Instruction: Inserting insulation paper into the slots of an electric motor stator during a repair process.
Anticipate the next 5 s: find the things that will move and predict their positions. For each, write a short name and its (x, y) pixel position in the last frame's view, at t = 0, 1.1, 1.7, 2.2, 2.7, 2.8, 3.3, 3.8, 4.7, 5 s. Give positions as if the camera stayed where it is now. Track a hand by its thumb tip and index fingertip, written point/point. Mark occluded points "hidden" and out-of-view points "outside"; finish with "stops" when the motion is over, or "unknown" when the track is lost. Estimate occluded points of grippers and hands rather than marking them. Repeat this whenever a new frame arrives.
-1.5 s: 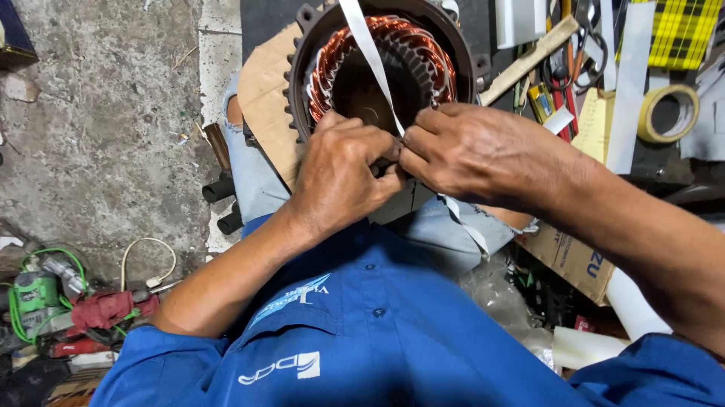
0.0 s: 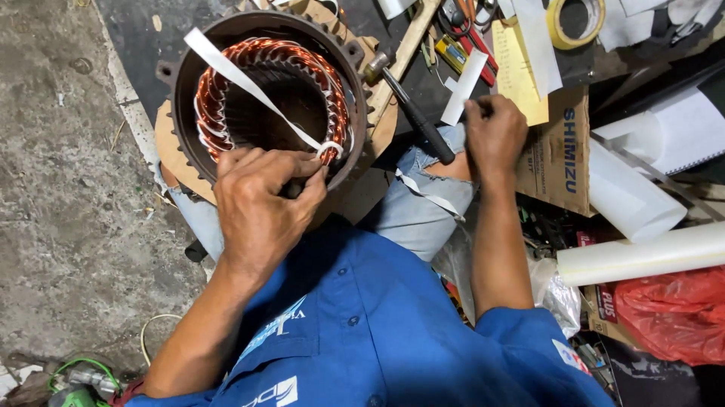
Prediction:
motor stator with copper windings: (270, 104) (268, 98) (267, 103) (265, 123) stops
long insulation paper strip: (536, 40) (536, 40) outside outside outside outside outside outside outside outside
scissors with orange-wrapped handles: (470, 14) (470, 14) (470, 14) (470, 14) (470, 14) (470, 14) outside (495, 21) (399, 95) (398, 96)
left hand: (325, 168)/(315, 175) (324, 173)/(315, 158) (322, 170)/(313, 158) (321, 125)/(295, 64) outside outside outside outside (366, 13)/outside (366, 18)/outside
right hand: (468, 105)/(479, 107) (381, 27)/(384, 13) (533, 5)/outside outside outside outside outside (487, 49)/(500, 56) (387, 140)/(394, 144) (387, 141)/(391, 143)

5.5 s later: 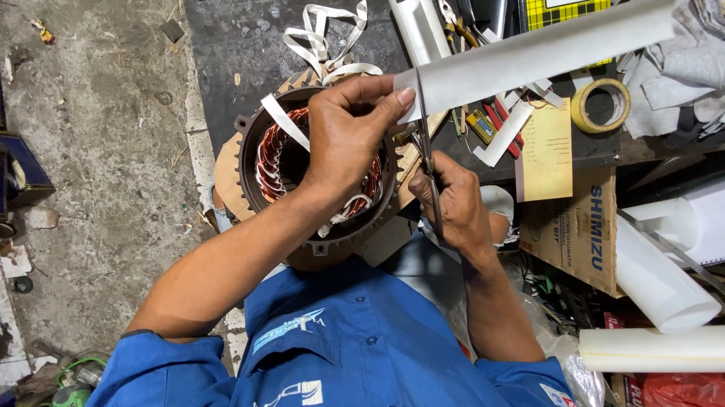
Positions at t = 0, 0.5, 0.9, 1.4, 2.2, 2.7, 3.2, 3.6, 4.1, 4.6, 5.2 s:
long insulation paper strip: (538, 53) (396, 71) stops
small insulation paper piece: hidden (410, 99) (420, 112) (419, 146) (390, 144) (395, 147) (396, 146) (399, 153) (407, 150) (411, 163) (415, 186)
scissors with orange-wrapped handles: (427, 153) (434, 147) (493, 144) (509, 135) (428, 196) (432, 196) (433, 200) (437, 203) (440, 203) (443, 206) (446, 210)
left hand: (406, 98)/(403, 87) (410, 101)/(405, 92) (417, 113)/(427, 96) (434, 154)/(431, 127) (400, 149)/(396, 122) (400, 153)/(394, 124) (404, 158)/(400, 123) (408, 166)/(409, 138) (398, 147)/(402, 132) (411, 158)/(413, 151) (411, 178)/(417, 177)
right hand: (410, 179)/(415, 189) (418, 171)/(421, 186) (451, 168)/(456, 159) (441, 155)/(450, 146) (396, 207)/(427, 222) (401, 210)/(430, 229) (396, 225)/(442, 252) (403, 224)/(445, 244) (413, 214)/(439, 237) (413, 217)/(444, 239) (421, 227)/(456, 239)

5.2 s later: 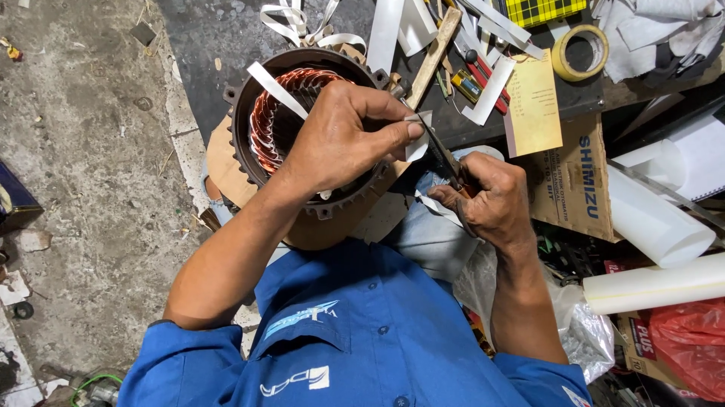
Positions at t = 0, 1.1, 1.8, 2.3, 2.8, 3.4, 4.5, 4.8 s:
motor stator with copper windings: (308, 127) (308, 127) (308, 127) (293, 128) (292, 126) (301, 117) (306, 123) (306, 123)
small insulation paper piece: (417, 136) (411, 123) (367, 117) (399, 144) hidden hidden (357, 126) (420, 97)
scissors with orange-wrapped handles: (449, 164) (443, 154) (426, 96) stops
left hand: (413, 128)/(418, 127) (403, 138)/(395, 142) (367, 113)/(362, 109) (335, 176)/(334, 147) (332, 178)/(329, 158) (336, 181)/(338, 173) (336, 178)/(334, 182) (335, 179)/(334, 182)
right hand: (427, 183)/(461, 191) (426, 187)/(476, 180) (412, 131)/(412, 103) (399, 152)/(402, 144) (368, 142)/(353, 124) (361, 142)/(370, 147) (377, 108)/(393, 111) (438, 100)/(437, 103)

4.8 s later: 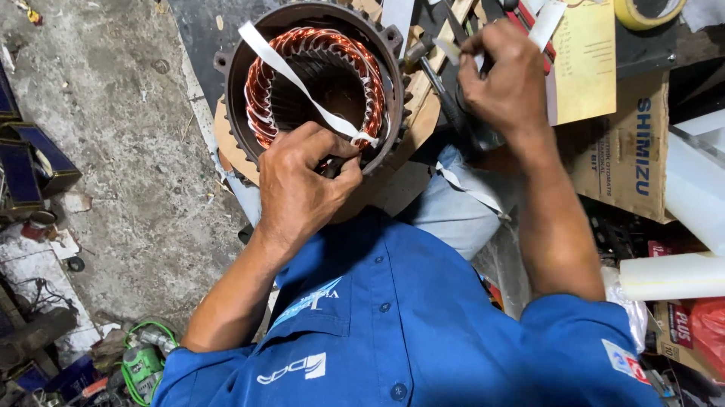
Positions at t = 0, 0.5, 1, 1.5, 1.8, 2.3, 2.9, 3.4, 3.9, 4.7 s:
motor stator with copper windings: (314, 90) (322, 84) (320, 87) (313, 82) (310, 80) (306, 77) (304, 74) (299, 67) (309, 74) (315, 76)
small insulation paper piece: (449, 51) (430, 138) (380, 154) (364, 159) (362, 150) (348, 145) (340, 135) (341, 132) (339, 129) (353, 134)
left hand: (348, 156)/(347, 159) (351, 160)/(358, 157) (344, 157)/(352, 151) (329, 154)/(331, 149) (325, 151)/(323, 150) (316, 144)/(319, 146) (312, 142)/(318, 144) (310, 134)/(312, 140) (319, 142)/(322, 145) (348, 143)/(324, 149)
right hand: (471, 54)/(469, 58) (436, 138)/(438, 130) (388, 151)/(391, 158) (376, 148)/(380, 160) (373, 146)/(378, 156) (360, 132)/(360, 142) (352, 125)/(354, 121) (356, 120)/(354, 136) (348, 132)/(346, 136) (363, 132)/(361, 136)

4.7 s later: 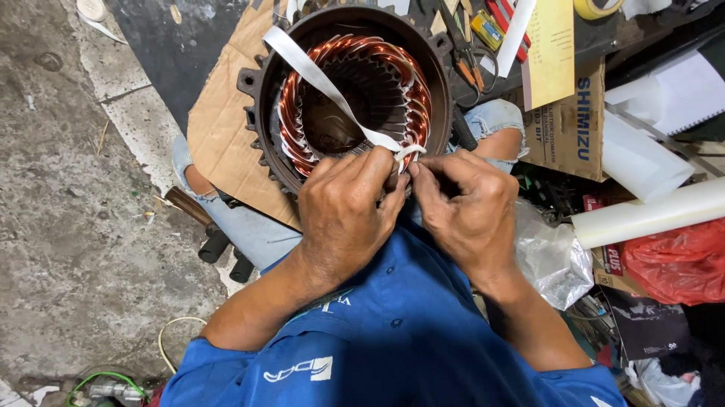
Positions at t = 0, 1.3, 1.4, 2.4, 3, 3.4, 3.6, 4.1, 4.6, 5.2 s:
motor stator with copper windings: (351, 102) (368, 119) (369, 119) (366, 118) (360, 117) (358, 115) (360, 115) (358, 113) (363, 120) (355, 117)
left hand: (403, 174)/(386, 185) (427, 191)/(404, 204) (429, 191)/(406, 203) (413, 187)/(398, 194) (406, 183)/(397, 181) (408, 182)/(399, 179) (408, 184)/(400, 179) (408, 185)/(412, 184) (400, 185)/(410, 174) (408, 182)/(411, 176)
right hand: (419, 162)/(417, 166) (450, 170)/(443, 172) (454, 170)/(445, 174) (432, 167)/(435, 172) (428, 163)/(431, 170) (435, 171)/(435, 174) (438, 172)/(439, 170) (432, 175)/(430, 180) (449, 181)/(428, 179) (458, 160)/(436, 170)

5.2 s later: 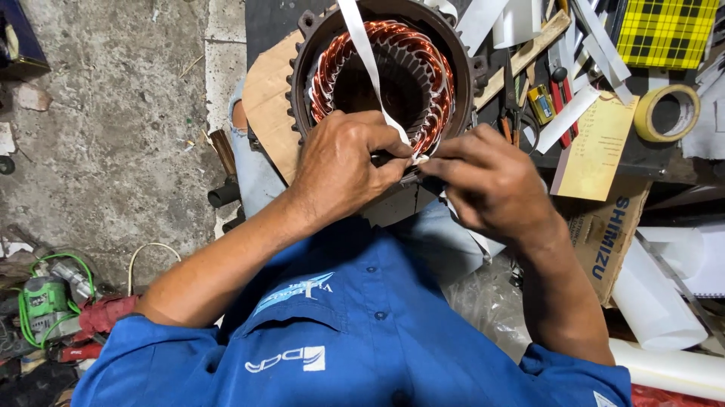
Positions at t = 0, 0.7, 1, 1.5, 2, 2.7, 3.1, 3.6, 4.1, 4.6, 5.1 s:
motor stator with copper windings: (382, 88) (377, 87) (380, 87) (385, 87) (383, 84) (383, 106) (383, 106) (383, 106) (400, 109) (380, 77) (380, 77)
white binding ribbon: (362, 47) (351, 48) (348, 12) (339, 17) (340, 11) (375, 68) (357, 92) (355, 53) (341, 27) (351, 48) (350, 52)
small black-handled mallet: hidden (475, 173) (475, 173) (475, 173) (475, 173) (475, 173) (475, 173) (475, 173) (509, 173) (549, 172) (469, 209)
left hand: (399, 161)/(404, 156) (392, 158)/(392, 156) (393, 161)/(396, 152) (389, 164)/(390, 161) (392, 156)/(395, 151) (374, 103)/(373, 80) (364, 97)/(371, 109) (360, 56)/(370, 52) (364, 41)/(366, 44) (360, 35)/(362, 32) (357, 32)/(358, 28)
right hand: (454, 170)/(430, 169) (369, 95)/(389, 109) (353, 37)/(353, 56) (342, 46)/(352, 56) (335, 33)/(360, 52) (340, 27)/(359, 43) (321, 61)/(358, 73) (512, 77)/(514, 58) (462, 138)/(475, 116) (545, 170)/(537, 145) (489, 218)/(474, 181)

